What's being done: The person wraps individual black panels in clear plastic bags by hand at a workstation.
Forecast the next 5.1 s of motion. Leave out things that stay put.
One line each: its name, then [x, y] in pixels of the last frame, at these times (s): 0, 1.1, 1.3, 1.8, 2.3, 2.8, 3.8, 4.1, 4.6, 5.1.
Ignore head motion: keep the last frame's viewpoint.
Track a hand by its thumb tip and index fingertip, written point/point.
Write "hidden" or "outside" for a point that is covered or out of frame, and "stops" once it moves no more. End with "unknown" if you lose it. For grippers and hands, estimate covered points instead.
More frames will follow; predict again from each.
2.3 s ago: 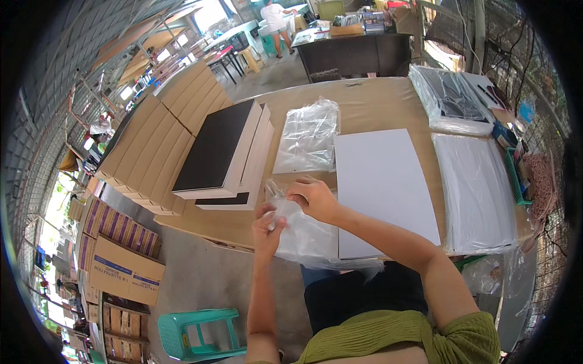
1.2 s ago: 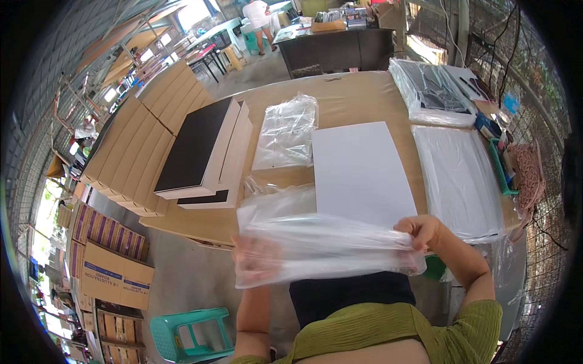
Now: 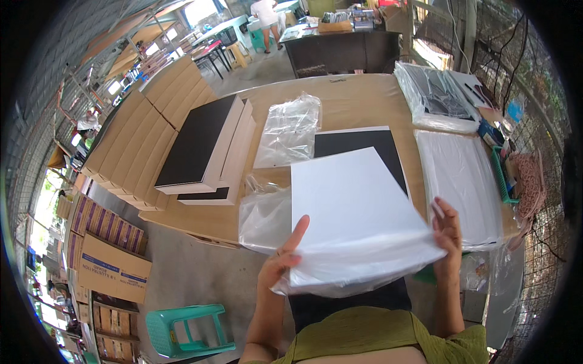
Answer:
black and white panel: [351, 217] [356, 136] [351, 134] [367, 225] [366, 240] [356, 235] [465, 179] [473, 184] [449, 181] [449, 181]
clear plastic bag: [357, 266] [355, 126] [348, 122] [355, 183] [361, 232] [348, 230] [453, 179] [467, 189] [459, 189] [459, 189]
left hand: [296, 255]/[300, 217] [297, 163]/[295, 167] [298, 159]/[296, 151] [324, 238]/[301, 205] [295, 296]/[300, 268] [298, 302]/[299, 282] [408, 254]/[422, 239] [440, 247]/[452, 232] [338, 232]/[334, 219] [249, 220]/[246, 218]
right hand: [443, 231]/[442, 216] [441, 137]/[455, 101] [437, 146]/[464, 111] [409, 187]/[415, 153] [424, 281]/[418, 266] [390, 261]/[380, 237] [498, 246]/[496, 232] [508, 240]/[506, 228] [507, 242]/[509, 230] [314, 201]/[308, 196]

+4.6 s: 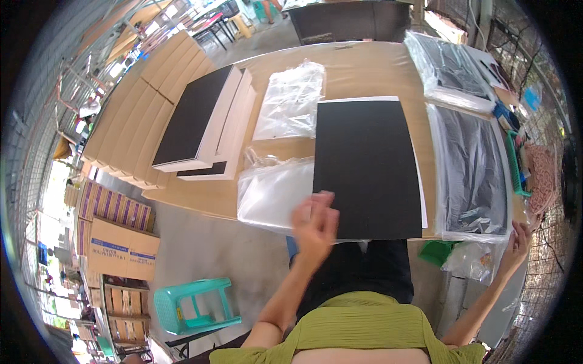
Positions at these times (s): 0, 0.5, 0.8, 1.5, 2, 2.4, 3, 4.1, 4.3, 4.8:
black and white panel: [367, 167] [367, 167] [367, 167] [367, 167] [367, 167] [367, 167] [367, 167] [362, 205] [361, 111] [354, 128]
clear plastic bag: [276, 193] [273, 198] [270, 207] [271, 204] [336, 263] [337, 292] [358, 237] [354, 237] [348, 68] [348, 82]
left hand: [333, 214]/[328, 200] [242, 200]/[238, 199] [246, 201]/[240, 198] [259, 200]/[271, 209] [238, 276]/[262, 283] [238, 263]/[266, 268] [307, 230]/[295, 214] [212, 213]/[242, 154] [168, 99]/[164, 51] [314, 148]/[265, 92]
right hand: [512, 232]/[515, 220] [304, 182]/[298, 176] [267, 194]/[264, 183] [265, 171]/[263, 169] [392, 226]/[376, 239] [401, 235]/[380, 235] [421, 224]/[420, 220] [481, 202]/[482, 169] [489, 47]/[485, 34] [428, 99]/[439, 65]

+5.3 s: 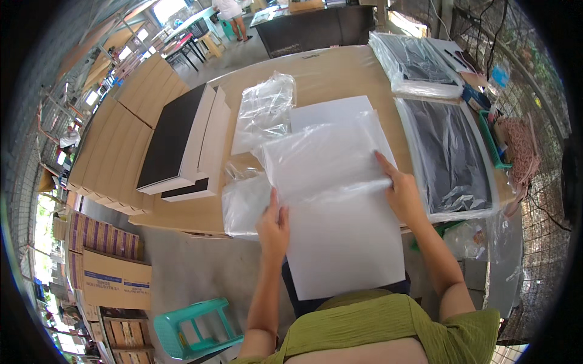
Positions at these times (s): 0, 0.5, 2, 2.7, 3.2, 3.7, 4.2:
black and white panel: [339, 205] [337, 216] [456, 150] [437, 153] stops
clear plastic bag: [326, 159] [330, 188] [456, 152] [437, 155] stops
clear plastic bag: hidden hidden [264, 199] [262, 206] [256, 209] [266, 227] [347, 265]
left hand: [301, 220]/[267, 189] [281, 252]/[270, 221] [431, 218]/[444, 200] [234, 214]/[230, 214] [239, 214]/[220, 199] [259, 246]/[275, 253] [268, 295]/[283, 267]
right hand: [393, 187]/[381, 153] [406, 228]/[393, 201] [504, 206]/[500, 197] [364, 177]/[355, 171] [250, 204]/[247, 198] [267, 226]/[269, 224] [389, 193]/[373, 207]

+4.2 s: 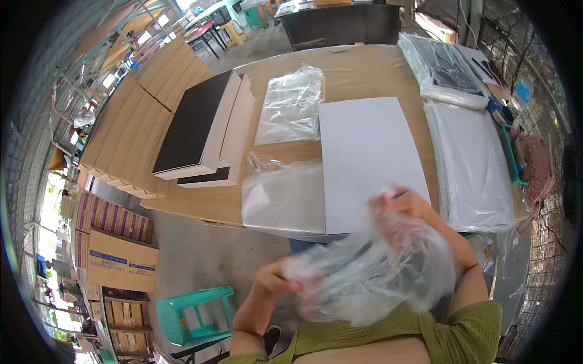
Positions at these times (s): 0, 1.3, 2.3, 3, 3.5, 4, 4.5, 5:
black and white panel: [371, 162] [373, 165] [368, 108] [360, 215] [358, 221] [383, 196] [479, 162] [467, 162]
clear plastic bag: [373, 268] [377, 235] [366, 101] [356, 173] [358, 216] [383, 196] [479, 164] [467, 164]
left hand: [288, 292]/[306, 265] [320, 238]/[321, 210] [268, 115]/[249, 91] [293, 223]/[287, 195] [288, 287]/[282, 264] [326, 282]/[331, 263] [455, 221]/[463, 200] [426, 238]/[436, 219]
right hand: [422, 200]/[406, 213] [434, 216]/[432, 203] [484, 93]/[478, 88] [426, 189]/[419, 164] [422, 280]/[413, 265] [447, 261]/[440, 249] [519, 219]/[518, 210] [513, 222]/[511, 213]

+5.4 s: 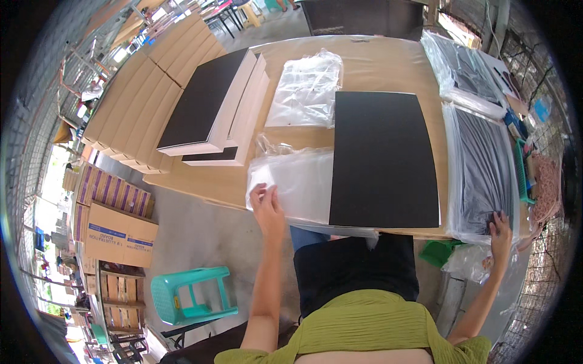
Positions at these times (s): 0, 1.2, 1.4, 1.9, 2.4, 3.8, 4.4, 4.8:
black and white panel: [383, 157] [383, 157] [383, 157] [383, 157] [383, 157] [384, 152] [382, 183] [389, 136]
clear plastic bag: [291, 187] [289, 187] [290, 184] [292, 189] [300, 267] [379, 230] [380, 254] [386, 134]
left hand: [278, 195]/[275, 186] [272, 185]/[266, 178] [270, 183]/[250, 158] [281, 178]/[274, 158] [214, 256]/[246, 251] [324, 213]/[318, 196] [325, 243]/[320, 199] [188, 194]/[194, 81]
right hand: [495, 225]/[497, 213] [287, 181]/[286, 170] [287, 175]/[285, 170] [295, 155]/[293, 150] [388, 284]/[375, 295] [438, 220]/[439, 211] [450, 238]/[450, 231] [522, 146]/[520, 133]

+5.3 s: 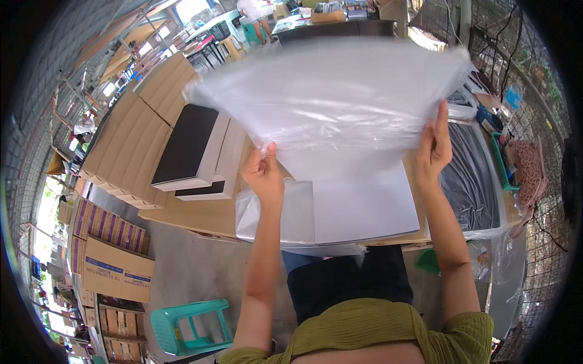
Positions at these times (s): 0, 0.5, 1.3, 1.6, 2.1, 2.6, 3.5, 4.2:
black and white panel: [339, 123] [339, 229] [342, 230] [360, 211] [460, 171] [451, 172] stops
clear plastic bag: [332, 96] [330, 181] [342, 230] [360, 211] [460, 173] [451, 174] stops
left hand: [277, 147]/[268, 142] [283, 229]/[273, 201] [287, 316]/[290, 293] [318, 297]/[321, 280] [437, 231]/[444, 217] [302, 220]/[297, 209] [245, 218]/[241, 216] [257, 212]/[248, 205]
right hand: [420, 120]/[440, 99] [396, 211]/[387, 186] [406, 304]/[398, 291] [428, 275]/[421, 264] [508, 224]/[505, 218] [506, 221]/[505, 214] [311, 213]/[305, 209] [274, 189]/[272, 185]

